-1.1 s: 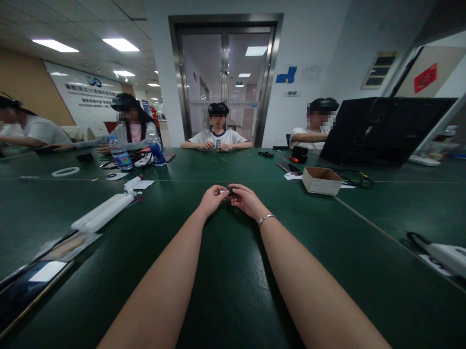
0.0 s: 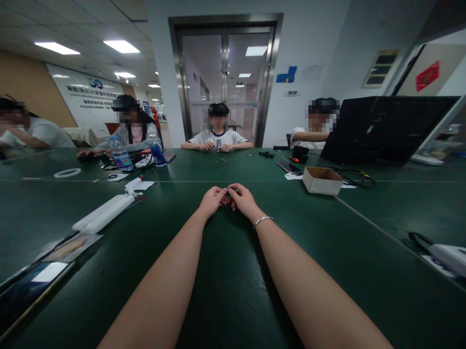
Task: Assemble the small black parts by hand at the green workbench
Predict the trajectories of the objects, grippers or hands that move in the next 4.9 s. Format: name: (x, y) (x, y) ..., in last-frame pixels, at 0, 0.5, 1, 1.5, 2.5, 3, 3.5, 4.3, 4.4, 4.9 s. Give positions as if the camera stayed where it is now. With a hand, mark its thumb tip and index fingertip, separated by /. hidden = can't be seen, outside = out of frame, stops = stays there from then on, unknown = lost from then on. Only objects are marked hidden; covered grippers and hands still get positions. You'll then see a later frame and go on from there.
left hand: (228, 188)/(225, 194) (225, 186)/(224, 196) (229, 191)/(225, 191) (231, 191)/(225, 196) (218, 183)/(219, 198) (226, 187)/(226, 190) (223, 189)/(227, 189) stops

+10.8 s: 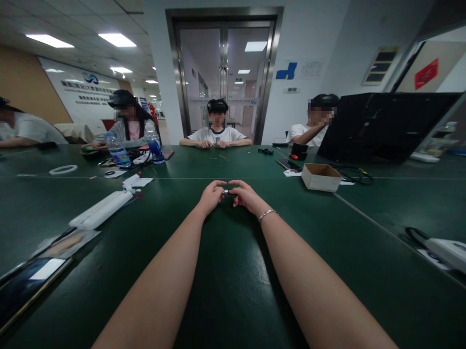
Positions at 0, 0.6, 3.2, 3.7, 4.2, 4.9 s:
small black cylindrical part with silver end: (228, 190) (228, 190) (342, 239) (240, 193) (241, 193) (235, 193)
right hand: (229, 189)/(228, 184) (229, 190)/(228, 185) (326, 247)/(318, 240) (236, 198)/(237, 195) (235, 196)/(237, 195) (233, 198)/(232, 190)

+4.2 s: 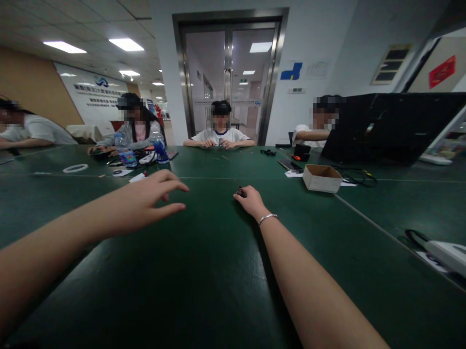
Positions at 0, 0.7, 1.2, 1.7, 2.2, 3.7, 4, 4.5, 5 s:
left hand: (192, 208)/(195, 193) (229, 191)/(231, 190) (231, 191)/(231, 189) (230, 185)/(227, 191) (229, 184)/(227, 191) (235, 190)/(230, 190) (232, 189)/(231, 187) (229, 188)/(231, 186) (228, 188)/(231, 186)
right hand: (235, 195)/(237, 195) (234, 197)/(233, 190) (239, 192)/(238, 186) (241, 191)/(239, 185) (239, 191)/(239, 184) (240, 186)/(239, 189) stops

